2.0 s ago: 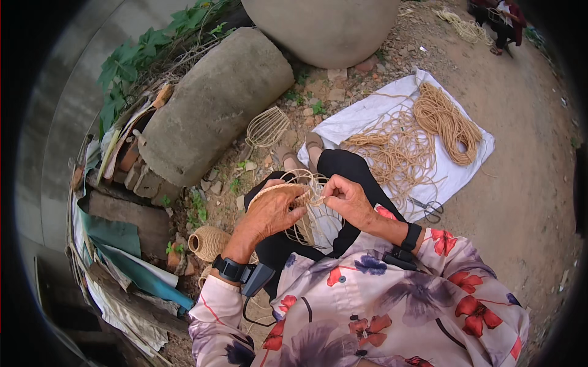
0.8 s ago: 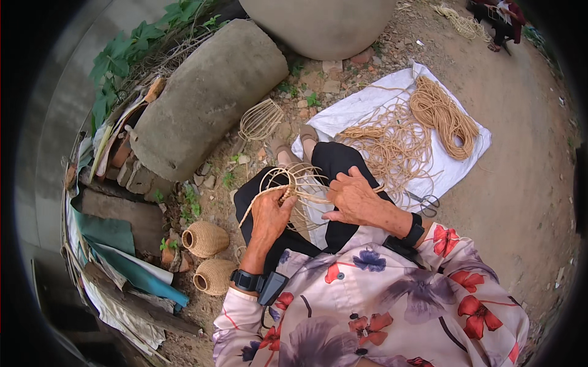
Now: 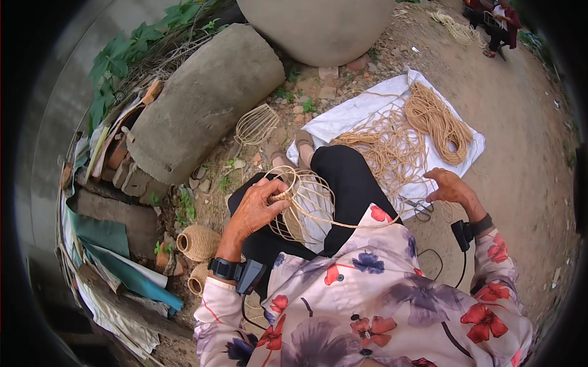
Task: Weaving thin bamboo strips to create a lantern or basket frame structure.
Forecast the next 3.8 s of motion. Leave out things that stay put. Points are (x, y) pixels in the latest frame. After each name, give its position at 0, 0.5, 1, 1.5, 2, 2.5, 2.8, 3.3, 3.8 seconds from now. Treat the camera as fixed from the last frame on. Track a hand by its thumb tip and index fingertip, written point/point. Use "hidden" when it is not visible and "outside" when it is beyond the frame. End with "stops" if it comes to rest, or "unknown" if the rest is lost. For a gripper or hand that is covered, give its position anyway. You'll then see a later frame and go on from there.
open ribbed bamboo basket frame: (302, 206) (304, 207) (295, 198) (288, 212) (291, 209) (303, 207) (305, 210) (296, 199) (298, 203)
long tan weaving strand: (347, 226) (307, 175) (306, 186) (352, 194) (365, 193) (323, 146) (395, 120) (361, 174) (311, 125)
left hand: (287, 204)/(282, 196) (295, 202)/(290, 190) (290, 191)/(289, 183) (278, 194)/(291, 182) (277, 172)/(269, 155) (299, 176)/(299, 175) (297, 168)/(293, 183) (272, 140)/(283, 149) (294, 155)/(293, 158)
right hand: (430, 204)/(429, 183) (310, 176)/(311, 189) (311, 194)/(316, 191) (295, 194)/(298, 193) (289, 183)/(294, 170) (347, 119)/(356, 106) (463, 83)/(478, 86) (459, 200)/(472, 201) (317, 182)/(310, 165)

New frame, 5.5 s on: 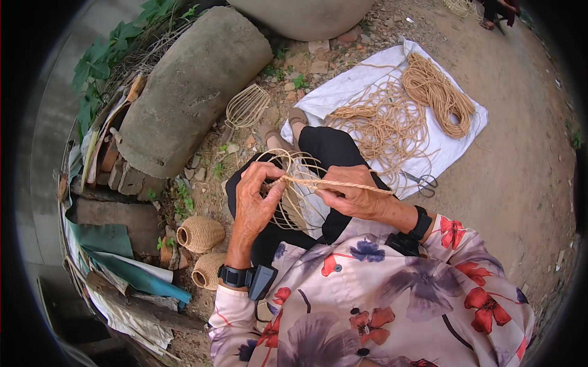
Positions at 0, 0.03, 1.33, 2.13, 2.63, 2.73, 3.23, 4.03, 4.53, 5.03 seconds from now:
open ribbed bamboo basket frame: (294, 193) (294, 192) (295, 190) (288, 194) (287, 192) (289, 189) (288, 186) (256, 184) (281, 193) (283, 198)
long tan weaving strand: (333, 183) (333, 183) (331, 175) (322, 159) (340, 174) (358, 176) (297, 169) (337, 176) (280, 186) (353, 176)
left hand: (282, 183)/(279, 177) (283, 183)/(279, 176) (284, 177)/(281, 169) (290, 187)/(294, 161) (291, 194)/(292, 177) (289, 194)/(291, 179) (267, 179)/(268, 169) (222, 173)/(217, 161) (258, 172)/(253, 158) (264, 168)/(262, 160)
right hand: (322, 190)/(326, 188) (321, 191)/(325, 188) (301, 192)/(296, 190) (308, 188)/(312, 186) (425, 165)/(431, 167) (466, 168)/(468, 169) (341, 203)/(339, 184) (484, 176)/(485, 178) (349, 200)/(348, 194) (453, 189)/(451, 190)

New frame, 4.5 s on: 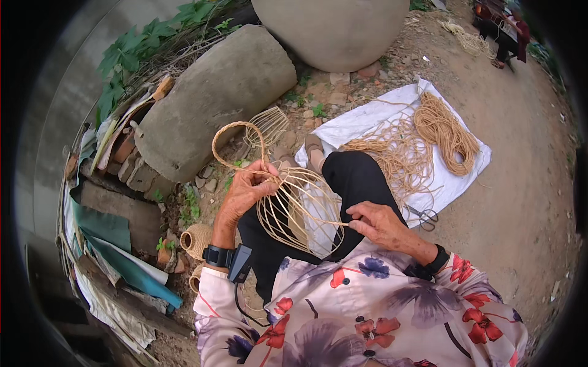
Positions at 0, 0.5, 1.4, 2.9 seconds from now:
long tan weaving strand: (296, 204) (361, 203) (309, 210) (305, 199)
right hand: (357, 223)/(356, 218) (452, 222)/(450, 223) (326, 220)/(328, 220) (312, 211)/(314, 222)

